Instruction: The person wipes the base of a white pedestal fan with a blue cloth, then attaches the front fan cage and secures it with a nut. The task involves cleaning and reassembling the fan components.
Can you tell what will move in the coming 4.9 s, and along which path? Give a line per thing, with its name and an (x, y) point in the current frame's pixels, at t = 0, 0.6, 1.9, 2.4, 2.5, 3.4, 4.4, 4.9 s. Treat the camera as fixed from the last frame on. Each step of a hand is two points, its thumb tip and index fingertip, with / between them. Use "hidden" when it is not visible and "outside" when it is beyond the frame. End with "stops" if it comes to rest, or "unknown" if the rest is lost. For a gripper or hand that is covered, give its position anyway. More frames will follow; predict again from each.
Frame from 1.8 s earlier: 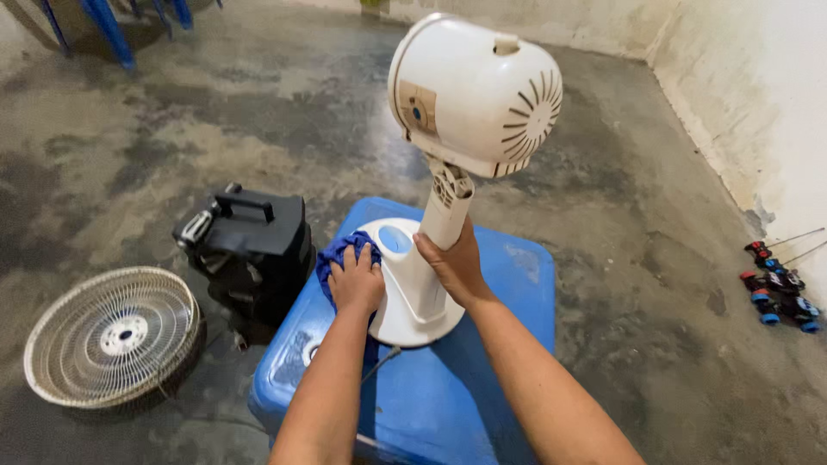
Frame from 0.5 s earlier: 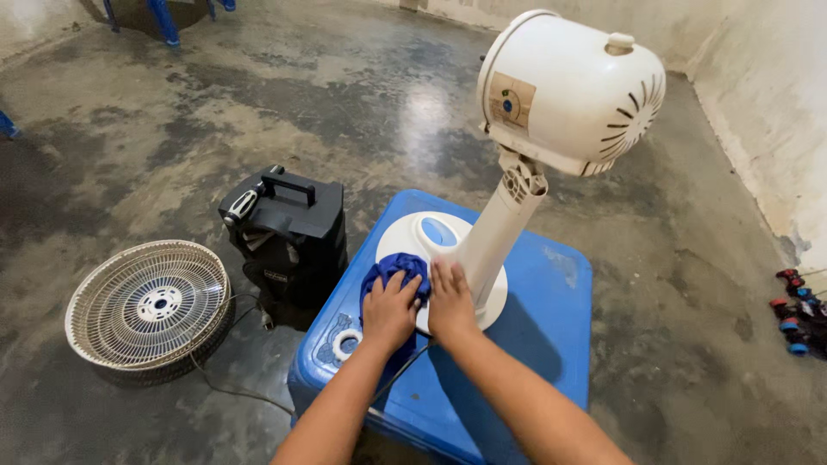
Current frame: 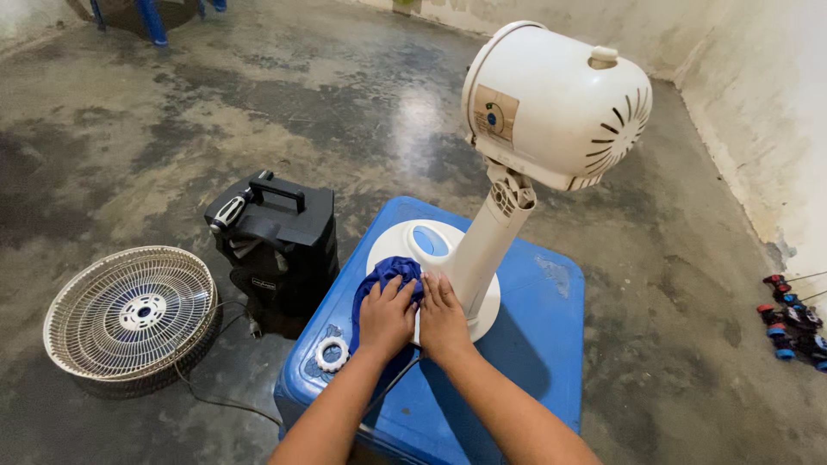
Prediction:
white pedestal fan body: (504, 209) (505, 213) (494, 215) (495, 205) (498, 206) (516, 210) (516, 218) (531, 209)
blue cloth: (385, 282) (387, 278) (389, 315) (388, 299) (387, 304) (398, 317) (404, 245) (382, 296)
left hand: (413, 305)/(413, 282) (413, 296)/(411, 273) (416, 278)/(416, 251) (410, 283)/(376, 237) (407, 285)/(369, 242) (406, 283)/(382, 259) (444, 239)/(410, 215) (401, 255)/(376, 238)
right hand: (421, 322)/(426, 289) (420, 319)/(424, 288) (418, 273)/(413, 263) (435, 292)/(426, 280) (432, 290)/(426, 279) (417, 319)/(417, 306) (404, 347)/(409, 295) (431, 346)/(416, 302)

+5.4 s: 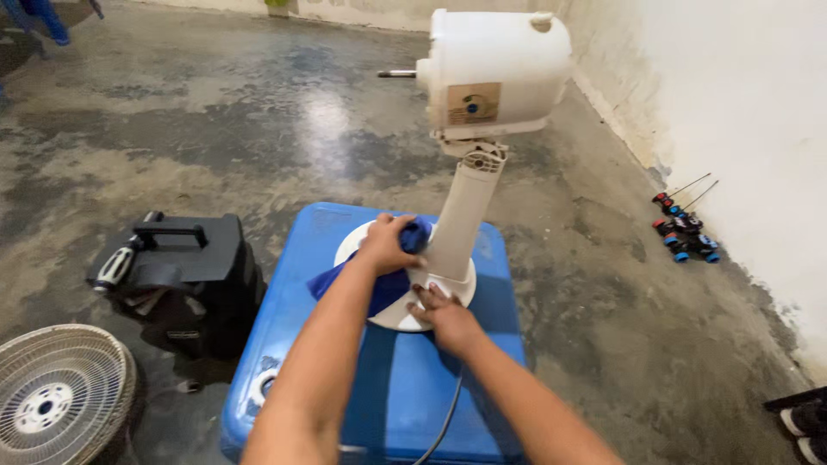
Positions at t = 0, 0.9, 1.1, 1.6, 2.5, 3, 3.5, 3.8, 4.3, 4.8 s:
white pedestal fan body: (477, 178) (421, 174) (418, 180) (445, 171) (439, 175) (429, 169) (431, 168) (446, 168) (433, 169) (442, 178)
blue cloth: (375, 274) (333, 305) (321, 318) (331, 335) (340, 331) (313, 313) (308, 316) (355, 289) (354, 300) (358, 302)
blue plastic table: (388, 329) (388, 329) (388, 329) (388, 329) (388, 329) (388, 329) (388, 329) (388, 329) (388, 329) (414, 320)
left hand: (422, 264)/(412, 217) (424, 260)/(392, 229) (387, 281)/(365, 253) (339, 290)/(322, 278) (281, 358)/(268, 348) (261, 346)/(244, 330) (270, 344)/(256, 329) (289, 337)/(275, 323) (294, 332)/(282, 317) (278, 313)/(264, 326)
right hand: (438, 323)/(408, 307) (414, 309)/(401, 288) (397, 301)/(388, 288) (372, 361)/(361, 306) (344, 327)/(332, 277) (306, 347)/(295, 327) (298, 343)/(290, 326) (337, 281)/(337, 266) (332, 286)/(333, 261) (348, 319)/(347, 289)

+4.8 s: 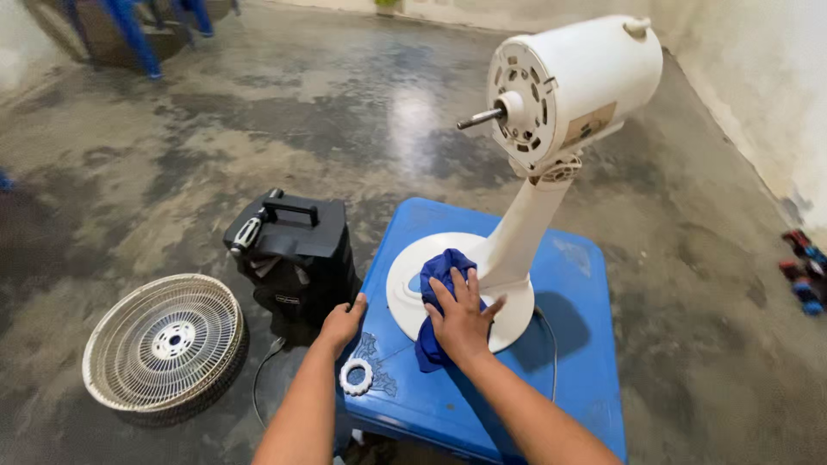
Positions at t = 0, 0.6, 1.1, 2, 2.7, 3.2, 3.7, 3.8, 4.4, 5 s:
white pedestal fan body: (548, 187) (531, 181) (515, 168) (522, 164) (520, 169) (521, 172) (522, 170) (522, 170) (519, 171) (515, 170)
blue cloth: (442, 297) (442, 295) (425, 312) (449, 291) (422, 310) (405, 291) (403, 293) (402, 290) (405, 276) (404, 255)
left hand: (363, 294)/(347, 303) (363, 314)/(361, 320) (359, 313)/(336, 310) (367, 329)/(354, 304) (420, 274)/(403, 246) (416, 264)/(398, 252) (410, 271)/(394, 259) (417, 265)/(399, 255) (426, 284)/(412, 265) (447, 281)/(418, 239)
right hand: (430, 311)/(433, 283) (432, 316)/(427, 284) (415, 332)/(399, 311) (433, 315)/(429, 296) (420, 270)/(413, 267) (457, 310)/(452, 279) (451, 311)/(450, 279) (450, 312)/(450, 280) (449, 314)/(449, 282) (447, 316)/(456, 287)

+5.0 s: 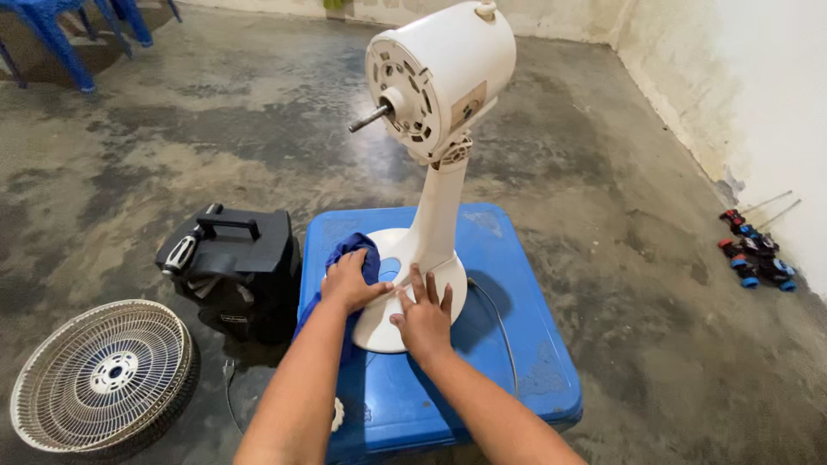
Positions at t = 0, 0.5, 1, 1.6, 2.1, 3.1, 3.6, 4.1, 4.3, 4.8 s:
white pedestal fan body: (447, 174) (447, 181) (446, 185) (446, 185) (430, 194) (442, 181) (395, 189) stops
blue cloth: (349, 265) (345, 279) (324, 323) (338, 336) (321, 344) (320, 336) (334, 322) (406, 241) (389, 294) (378, 308)
left hand: (392, 288)/(363, 248) (396, 305)/(366, 264) (379, 318)/(338, 306) (358, 306)/(339, 295) (338, 295)/(318, 285) (333, 297)/(316, 294) (350, 291)/(327, 283) (408, 227)/(388, 209) (385, 288)/(376, 273) (381, 317)/(380, 293)
right hand: (396, 322)/(403, 293) (402, 321)/(416, 287) (352, 264)/(349, 237) (346, 122)/(371, 51) (373, 134)/(405, 34) (454, 135)/(460, 28) (436, 150)/(427, 49) (432, 154)/(433, 60) (430, 153)/(430, 53) (375, 134)/(416, 39)

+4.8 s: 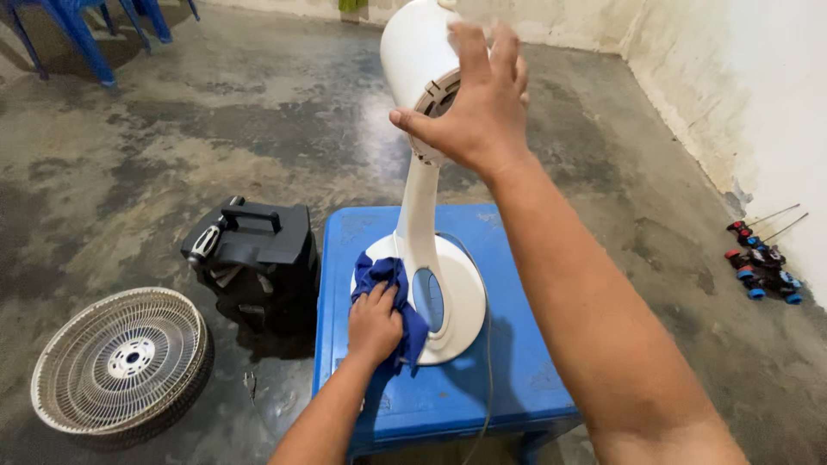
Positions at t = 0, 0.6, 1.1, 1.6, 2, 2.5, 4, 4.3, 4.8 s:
blue cloth: (390, 300) (383, 301) (366, 284) (359, 261) (359, 278) (358, 309) (374, 286) (368, 235) (371, 289)
left hand: (393, 308)/(392, 284) (390, 312)/(386, 285) (385, 297)/(379, 274) (383, 265)/(373, 250) (384, 284)/(376, 267) (358, 284)/(350, 267) (358, 339)/(311, 283) (355, 340)/(315, 280) (358, 344)/(312, 287)
right hand: (404, 122)/(450, 29) (405, 122)/(449, 38) (398, 126)/(443, 43) (400, 120)/(449, 40) (395, 118)/(438, 52) (377, 293)/(377, 256) (362, 323)/(361, 296) (351, 257)/(365, 240) (360, 331)/(356, 308)

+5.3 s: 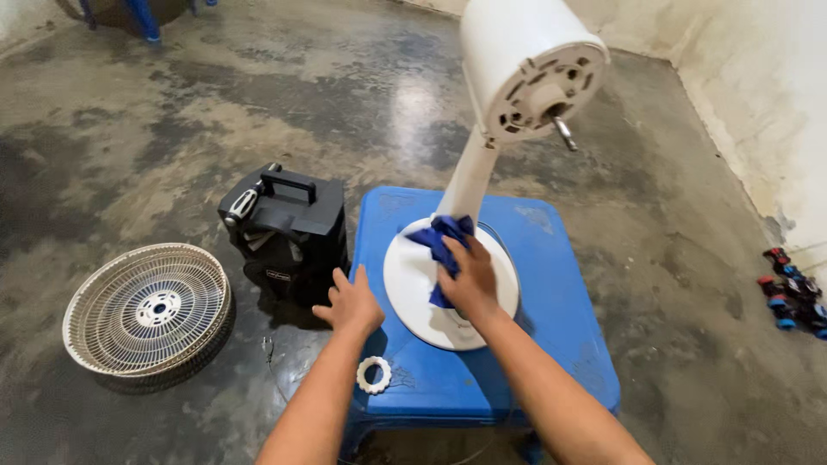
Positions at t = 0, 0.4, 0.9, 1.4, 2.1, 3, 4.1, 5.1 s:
white pedestal fan body: (478, 160) (478, 160) (478, 160) (475, 162) (468, 166) (465, 172) (508, 172) (499, 171)
blue cloth: (443, 248) (433, 285) (417, 284) (469, 203) (389, 271) (512, 256) (617, 107) (530, 211)
left hand: (377, 311)/(358, 265) (417, 283)/(408, 257) (421, 251)/(416, 248) (495, 199)/(460, 156) (389, 276)/(387, 251) (429, 206)/(424, 188) (509, 63)/(508, 71) (413, 218)/(396, 180)
right hand: (441, 267)/(445, 240) (428, 322)/(420, 308) (450, 288)/(452, 264) (461, 303)/(457, 292) (456, 307)/(455, 294) (509, 278)/(531, 241) (630, 102)/(611, 94) (532, 223)/(548, 197)

